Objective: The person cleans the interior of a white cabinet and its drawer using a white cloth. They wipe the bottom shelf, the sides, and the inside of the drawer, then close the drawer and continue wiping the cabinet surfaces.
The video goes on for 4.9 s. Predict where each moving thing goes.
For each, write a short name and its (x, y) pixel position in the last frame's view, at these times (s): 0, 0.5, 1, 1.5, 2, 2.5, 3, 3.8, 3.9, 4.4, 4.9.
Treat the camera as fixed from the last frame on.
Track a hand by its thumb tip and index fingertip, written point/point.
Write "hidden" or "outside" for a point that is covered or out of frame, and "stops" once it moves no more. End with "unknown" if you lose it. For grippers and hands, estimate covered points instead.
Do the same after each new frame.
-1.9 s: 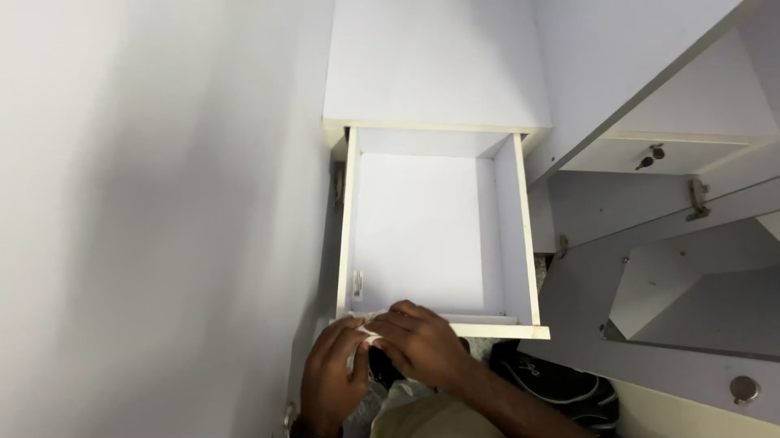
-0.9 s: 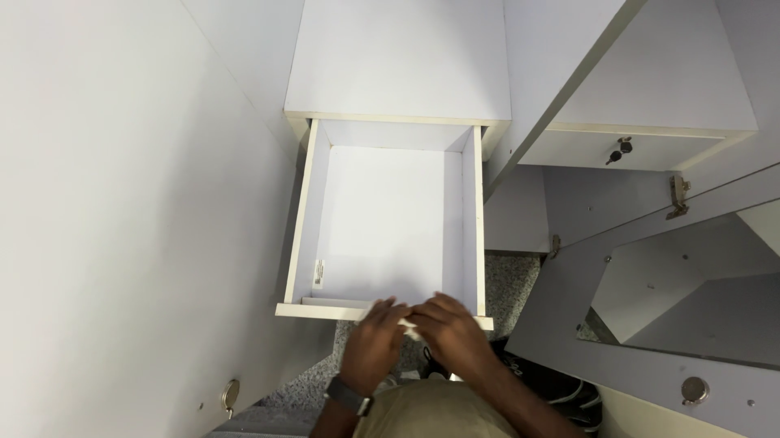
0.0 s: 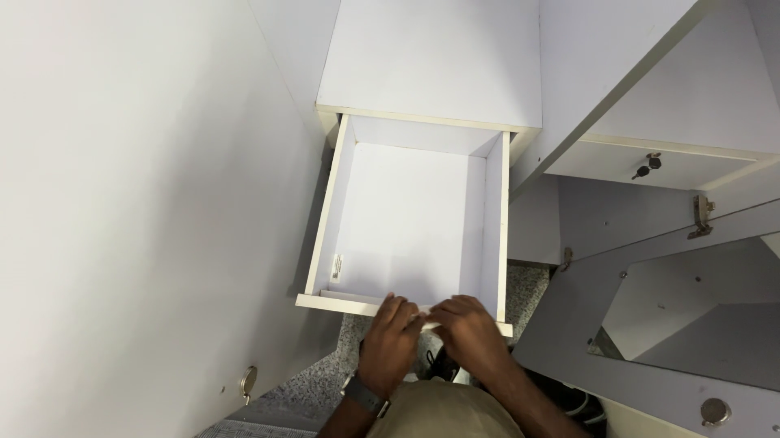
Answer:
white cloth: (428, 320) (443, 315) (504, 317) (510, 267) (507, 168) (497, 240) (493, 291) (407, 312) (411, 315) (472, 326) (485, 289)
left hand: (417, 326)/(422, 315) (431, 320)/(432, 311) (501, 330)/(501, 319) (499, 281)/(502, 283) (497, 175)/(502, 174) (491, 232)/(492, 237) (486, 296)/(475, 302) (394, 318)/(393, 323) (396, 321)/(398, 324) (457, 329)/(476, 319) (470, 295)/(472, 282)
right hand: (436, 333)/(428, 321) (450, 325)/(444, 313) (519, 332)/(511, 313) (508, 286)/(511, 274) (508, 177)/(511, 167) (502, 232)/(507, 220) (499, 308)/(503, 297) (420, 327)/(414, 308) (421, 329)/(416, 308) (484, 346)/(477, 320) (494, 310)/(507, 279)

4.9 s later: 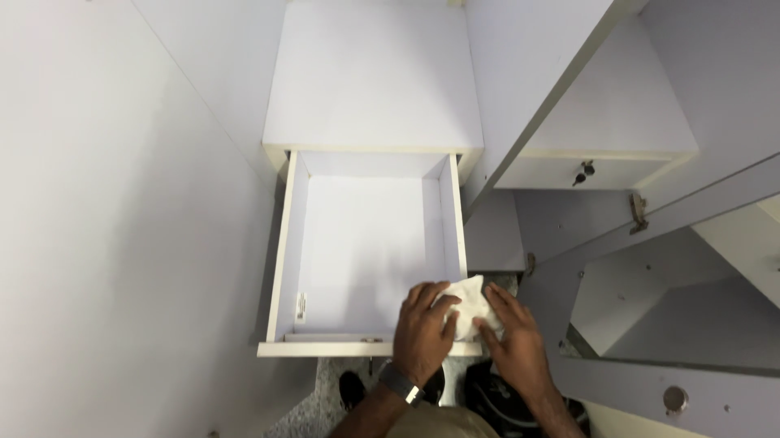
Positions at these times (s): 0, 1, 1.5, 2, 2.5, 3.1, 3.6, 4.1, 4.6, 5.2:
white cloth: (468, 305) (467, 249) (469, 295) (464, 319) (461, 289) (318, 340) (266, 326) (353, 317) (392, 312) (445, 306)
left hand: (455, 313)/(455, 300) (472, 276)/(462, 260) (478, 312)/(464, 312) (446, 325)/(442, 334) (437, 340)/(426, 296) (307, 362)/(314, 352) (264, 361)/(270, 331) (358, 341)/(363, 325) (404, 365)/(414, 344) (431, 307)/(435, 298)
right hand: (480, 324)/(488, 292) (466, 259)/(467, 244) (469, 299)/(471, 283) (484, 321)/(482, 307) (490, 288)/(484, 268) (340, 361)/(321, 357) (290, 341)/(282, 327) (361, 348)/(354, 336) (413, 361)/(400, 347) (448, 318)/(452, 300)

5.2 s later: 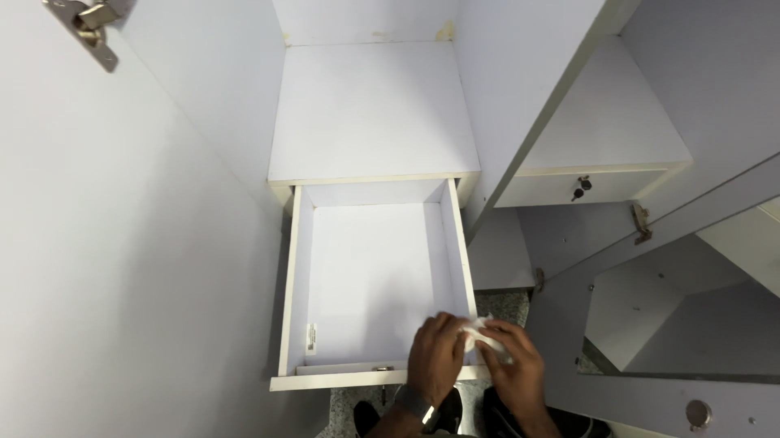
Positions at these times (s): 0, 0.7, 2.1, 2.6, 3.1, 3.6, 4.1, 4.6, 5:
white cloth: (478, 333) (457, 322) (467, 253) (459, 361) (423, 407) (403, 411) (439, 394) (471, 424) (442, 356)
white drawer: (378, 281) (378, 281) (378, 281) (378, 281) (378, 281) (395, 301) (395, 280) (388, 281) (381, 247)
left hand: (464, 335)/(467, 325) (456, 321)/(450, 329) (468, 251)/(466, 257) (454, 357)/(447, 360) (353, 419)/(347, 399) (362, 415)/(354, 396) (379, 391)/(366, 375) (257, 389)/(307, 369) (278, 317)/(303, 307)
right hand: (480, 346)/(483, 327) (461, 328)/(462, 310) (475, 253)/(473, 239) (461, 361)/(463, 340) (428, 415)/(422, 396) (403, 422)/(394, 406) (437, 403)/(430, 392) (466, 395)/(469, 374) (434, 337)/(455, 308)

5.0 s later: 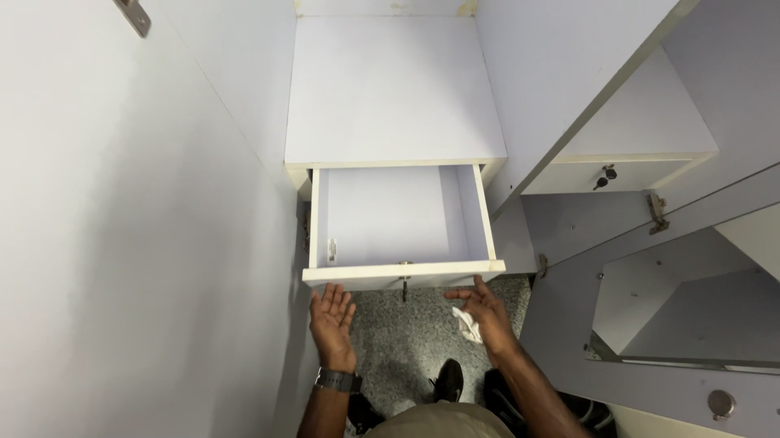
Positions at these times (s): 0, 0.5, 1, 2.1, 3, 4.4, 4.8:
white cloth: (467, 324) (445, 234) (430, 200) (441, 106) stops
white drawer: (402, 224) (386, 176) (378, 150) (368, 146) stops
pair of black-headed keys: (405, 290) (405, 290) (405, 290) (405, 290) (381, 198) (380, 205) (383, 211)
left hand: (314, 294)/(333, 284) (315, 213)/(329, 215) (313, 170)/(335, 173) (372, 191)/(378, 195) (382, 194)/(379, 200) (370, 193)/(377, 194) (376, 199)/(380, 205)
right hand: (465, 304)/(480, 277) (445, 219)/(433, 219) (423, 183)/(443, 169) (403, 170)/(407, 173) (386, 194)/(386, 199) (374, 189)/(379, 196) (378, 199)/(383, 202)

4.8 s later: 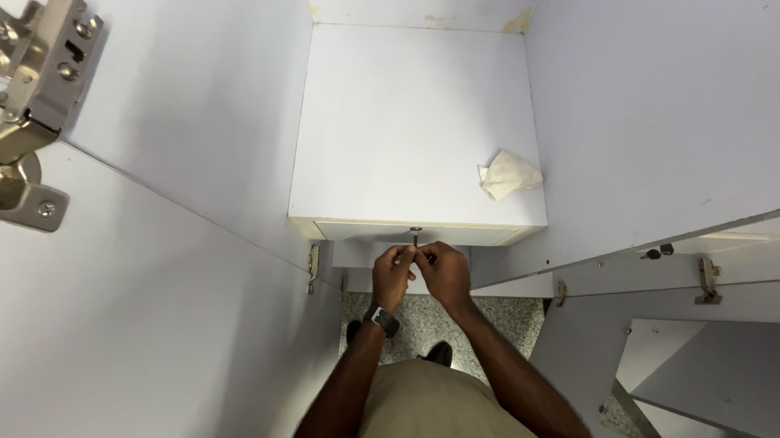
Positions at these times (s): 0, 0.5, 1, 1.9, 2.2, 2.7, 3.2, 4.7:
white cloth: (508, 175) (508, 175) (508, 175) (515, 182) (442, 214) (447, 252) (288, 245) (427, 250)
pair of black-headed keys: (416, 243) (397, 278) (352, 267) (289, 172) stops
left hand: (411, 248)/(415, 252) (405, 275)/(408, 282) (369, 258)/(364, 245) (348, 195)/(333, 189) (419, 246)/(424, 241) (440, 255)/(435, 251) (291, 249)/(288, 249) (422, 257)/(420, 253)
right hand: (414, 252)/(419, 253) (408, 288)/(410, 286) (359, 251)/(361, 249) (493, 193)/(515, 174) (423, 248)/(422, 220) (456, 256)/(465, 253) (309, 266)/(306, 251) (409, 289)/(436, 249)

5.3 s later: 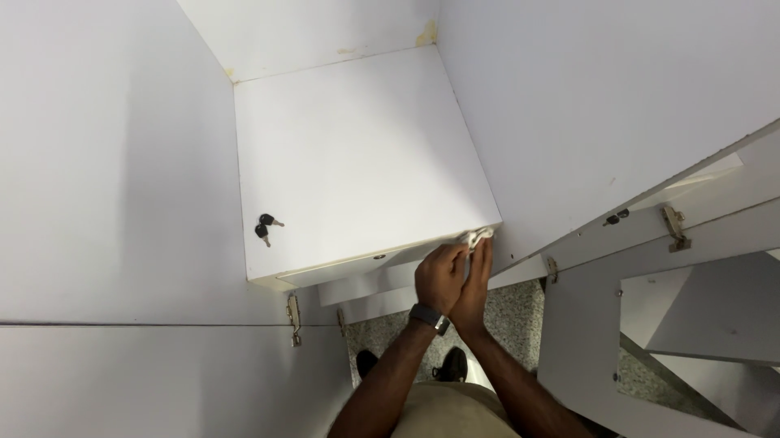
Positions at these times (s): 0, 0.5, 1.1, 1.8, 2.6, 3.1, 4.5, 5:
white cloth: (478, 237) (486, 221) (456, 174) (404, 197) (343, 224) (310, 198) (410, 205) (405, 179)
left hand: (464, 252)/(465, 248) (477, 244)/(475, 239) (421, 229)/(405, 204) (432, 215)/(415, 190) (353, 246)/(350, 212) (336, 209)/(316, 188) (416, 214)/(375, 172) (367, 193)/(365, 185)
right hand: (434, 272)/(483, 239) (451, 251)/(485, 220) (445, 186)/(455, 159) (405, 223)/(405, 206) (375, 238)/(359, 225) (391, 228)/(379, 218) (413, 181)/(417, 181) (440, 181)/(432, 174)

